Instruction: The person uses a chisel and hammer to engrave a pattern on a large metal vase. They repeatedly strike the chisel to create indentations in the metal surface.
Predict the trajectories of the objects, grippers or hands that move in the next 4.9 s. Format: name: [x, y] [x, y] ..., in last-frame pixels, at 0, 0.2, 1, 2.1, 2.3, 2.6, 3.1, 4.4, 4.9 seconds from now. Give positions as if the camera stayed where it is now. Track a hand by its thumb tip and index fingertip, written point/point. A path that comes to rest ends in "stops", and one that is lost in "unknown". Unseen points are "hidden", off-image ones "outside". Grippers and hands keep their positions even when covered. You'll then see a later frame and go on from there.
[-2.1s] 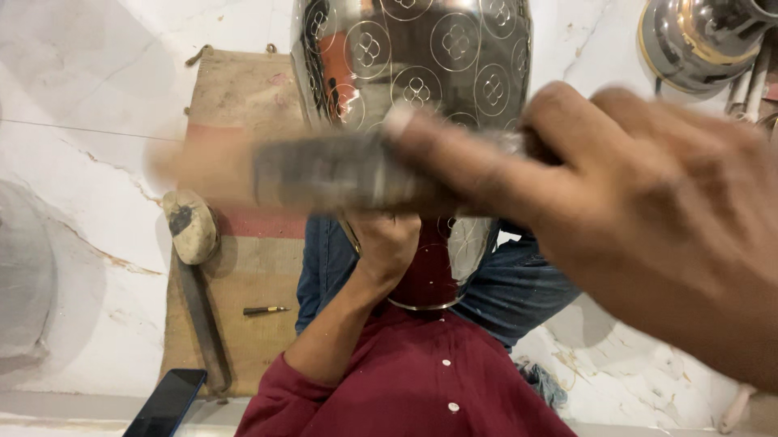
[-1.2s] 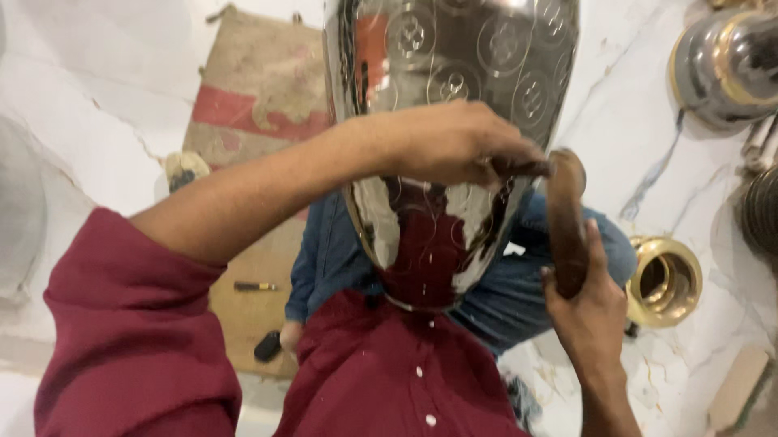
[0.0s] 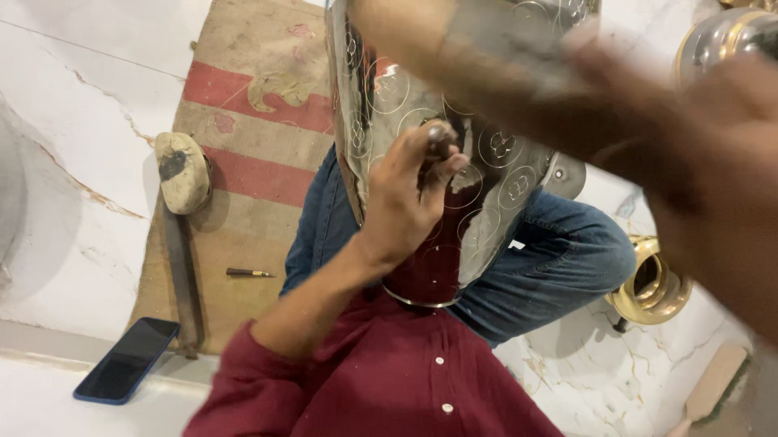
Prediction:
wooden striking stick: [596, 109] [572, 145] [510, 159] [629, 213] [618, 216] [588, 217] [689, 227] [620, 129] [596, 169]
metal engraving chisel: [435, 143] [414, 181] [403, 192] [525, 161] [517, 163] [507, 154] [508, 171] [414, 162] [418, 176]
left hand: [462, 159]/[448, 132] [447, 166]/[431, 155] [426, 165]/[394, 140] [508, 180]/[539, 151] [500, 173]/[534, 146] [495, 179]/[531, 135] [491, 190]/[532, 156] [442, 167]/[419, 143] [444, 169]/[426, 153]
right hand: [653, 157]/[601, 88] [600, 170]/[499, 99] [546, 155]/[452, 62] [620, 251]/[650, 206] [618, 248]/[654, 200] [589, 261]/[610, 197] [618, 255]/[665, 222] [683, 162]/[597, 76] [603, 192]/[516, 112]

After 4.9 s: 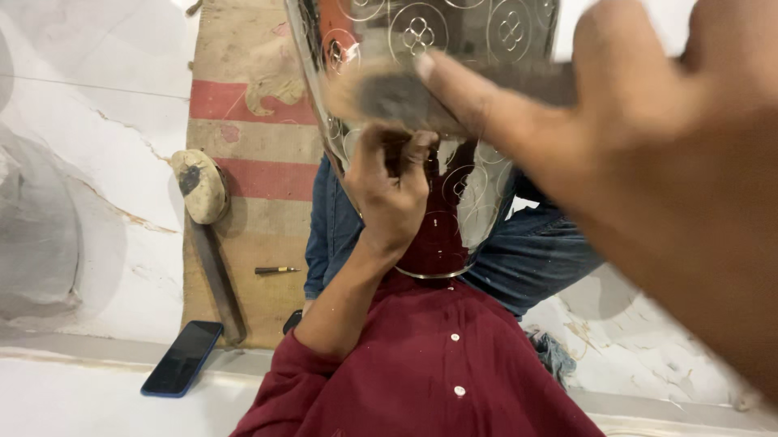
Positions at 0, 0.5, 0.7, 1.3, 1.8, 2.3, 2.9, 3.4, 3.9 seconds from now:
wooden striking stick: [541, 91] [623, 120] [628, 142] [587, 221] [587, 191] [656, 122] [453, 87] [437, 181] [579, 41]
metal engraving chisel: [395, 146] [446, 108] [479, 119] [497, 139] [495, 113] [474, 102] [383, 139] [386, 136] [389, 132]
left hand: [421, 134]/[398, 120] [461, 134]/[459, 90] [477, 143]/[497, 96] [493, 145]/[534, 116] [473, 138]/[518, 89] [466, 127]/[494, 78] [414, 130]/[391, 116] [399, 163]/[400, 154] [419, 128]/[391, 113]
right hand: [558, 117]/[438, 46] [632, 158]/[623, 101] [636, 186]/[663, 157] [556, 240]/[618, 210] [579, 222]/[615, 167] [637, 171]/[692, 129] [536, 109]/[450, 69] [495, 163]/[359, 144] [551, 90]/[458, 13]

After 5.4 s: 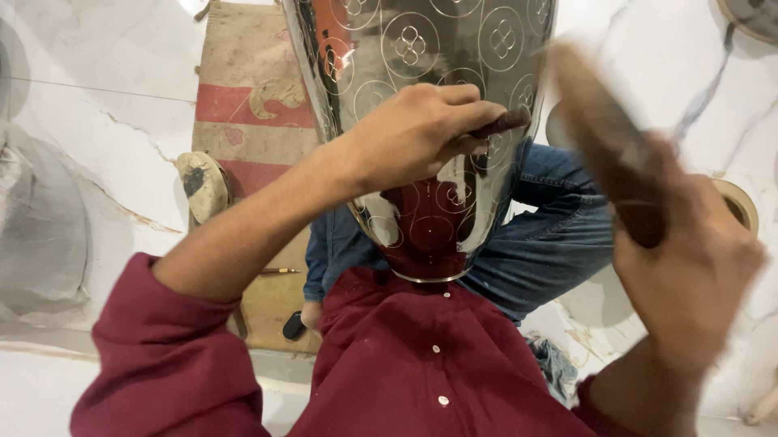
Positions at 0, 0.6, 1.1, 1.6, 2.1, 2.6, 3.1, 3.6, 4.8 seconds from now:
wooden striking stick: [622, 170] [603, 215] [609, 196] [556, 218] [516, 220] [518, 224] [557, 235] [662, 258] [601, 221]
metal engraving chisel: [498, 124] [520, 111] [500, 132] [267, 106] [291, 116] [285, 118] [441, 195] [467, 217] [430, 206]
large engraved metal vase: [419, 58] [419, 58] [419, 58] [419, 58] [418, 61] [423, 77] [419, 66] stops
left hand: [482, 146]/[504, 114] [497, 146]/[536, 116] [480, 154]/[527, 117] [244, 66]/[228, 60] [259, 65]/[282, 62] [270, 81]/[266, 78] [443, 215]/[454, 176] [447, 230]/[481, 205] [438, 217]/[445, 195]
right hand: [622, 217]/[660, 157] [543, 245]/[620, 206] [598, 226]/[658, 208] [515, 232]/[567, 188] [502, 206]/[509, 187] [501, 219]/[523, 193] [533, 265]/[578, 224] [575, 269]/[597, 249] [604, 255]/[565, 199]

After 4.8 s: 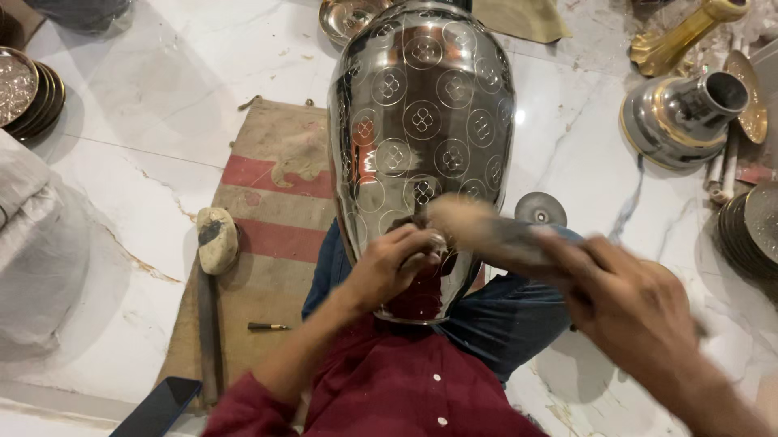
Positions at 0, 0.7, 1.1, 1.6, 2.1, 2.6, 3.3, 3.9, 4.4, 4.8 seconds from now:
wooden striking stick: [562, 261] [511, 303] [569, 306] [568, 265] [554, 250] [561, 227] [574, 245] [556, 242] [601, 282] [567, 289]
metal engraving chisel: [425, 249] [465, 253] [467, 258] [433, 237] [391, 265] [389, 252] [398, 259] [424, 238] [464, 247] [443, 232]
left hand: [432, 259]/[439, 240] [448, 270]/[486, 253] [448, 272]/[482, 256] [432, 253]/[442, 230] [408, 253]/[390, 237] [411, 247]/[394, 240] [416, 246]/[410, 235] [437, 248]/[438, 227] [443, 258]/[475, 240] [447, 258]/[465, 234]
right hand: [568, 293]/[533, 240] [511, 333]/[528, 287] [531, 315]/[547, 304] [564, 291]/[547, 225] [514, 248]/[423, 223] [540, 228]/[461, 192] [526, 241]/[444, 213] [567, 266]/[539, 223] [540, 306]/[558, 277] [535, 317]/[569, 268]

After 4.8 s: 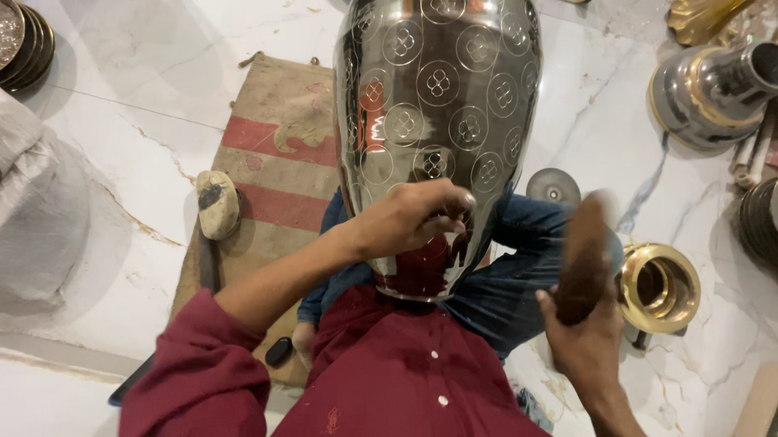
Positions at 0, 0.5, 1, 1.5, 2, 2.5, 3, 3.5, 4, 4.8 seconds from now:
wooden striking stick: [583, 273] [617, 284] [574, 263] [593, 250] [589, 236] [593, 245] [594, 256] [603, 299] [535, 299] [615, 279]
metal engraving chisel: [455, 209] [466, 235] [457, 235] [398, 249] [401, 240] [397, 253] [425, 238] [476, 246] [482, 252] [471, 235]
left hand: [457, 237]/[478, 212] [445, 249]/[481, 224] [442, 250]/[470, 224] [418, 243]/[406, 230] [422, 239]/[401, 222] [420, 234]/[407, 221] [443, 237]/[438, 223] [461, 261]/[491, 241] [463, 256]/[502, 245] [454, 251]/[490, 233]
right hand: [546, 301]/[589, 252] [556, 286]/[576, 278] [552, 289]/[580, 250] [539, 243]/[454, 207] [563, 236]/[483, 194] [537, 246]/[455, 200] [585, 265]/[534, 215] [541, 301]/[571, 282] [523, 311]/[562, 288] [545, 287]/[568, 271]

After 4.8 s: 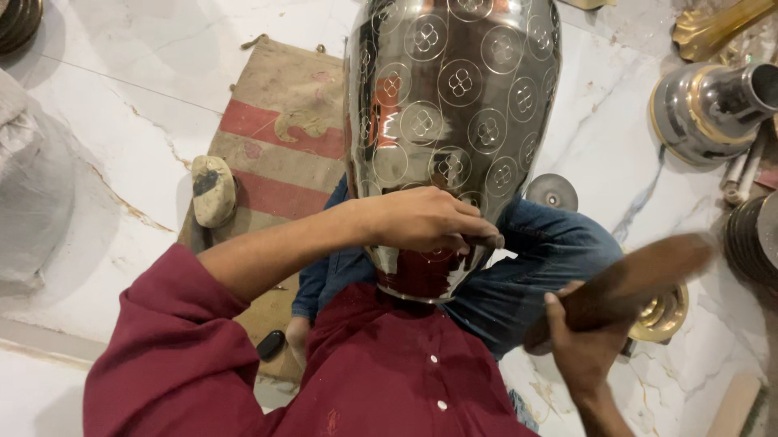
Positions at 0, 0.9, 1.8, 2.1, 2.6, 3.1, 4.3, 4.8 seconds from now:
wooden striking stick: [620, 291] [557, 237] [602, 239] [559, 250] [610, 249] [563, 295] [565, 312] [505, 284]
metal engraving chisel: [481, 240] [395, 257] [410, 235] [400, 259] [430, 232] [473, 238] [491, 251] [285, 183]
left hand: [463, 256]/[501, 239] [419, 242]/[413, 231] [432, 234]/[415, 223] [414, 236]/[410, 220] [449, 233]/[443, 221] [465, 253]/[492, 233] [470, 260]/[506, 249] [278, 152]/[278, 145]
right hand: [548, 295]/[573, 281] [546, 253]/[457, 216] [560, 231]/[496, 187] [535, 250]/[444, 221] [583, 260]/[536, 206] [551, 301]/[566, 266] [526, 314]/[575, 296] [486, 337]/[485, 307]

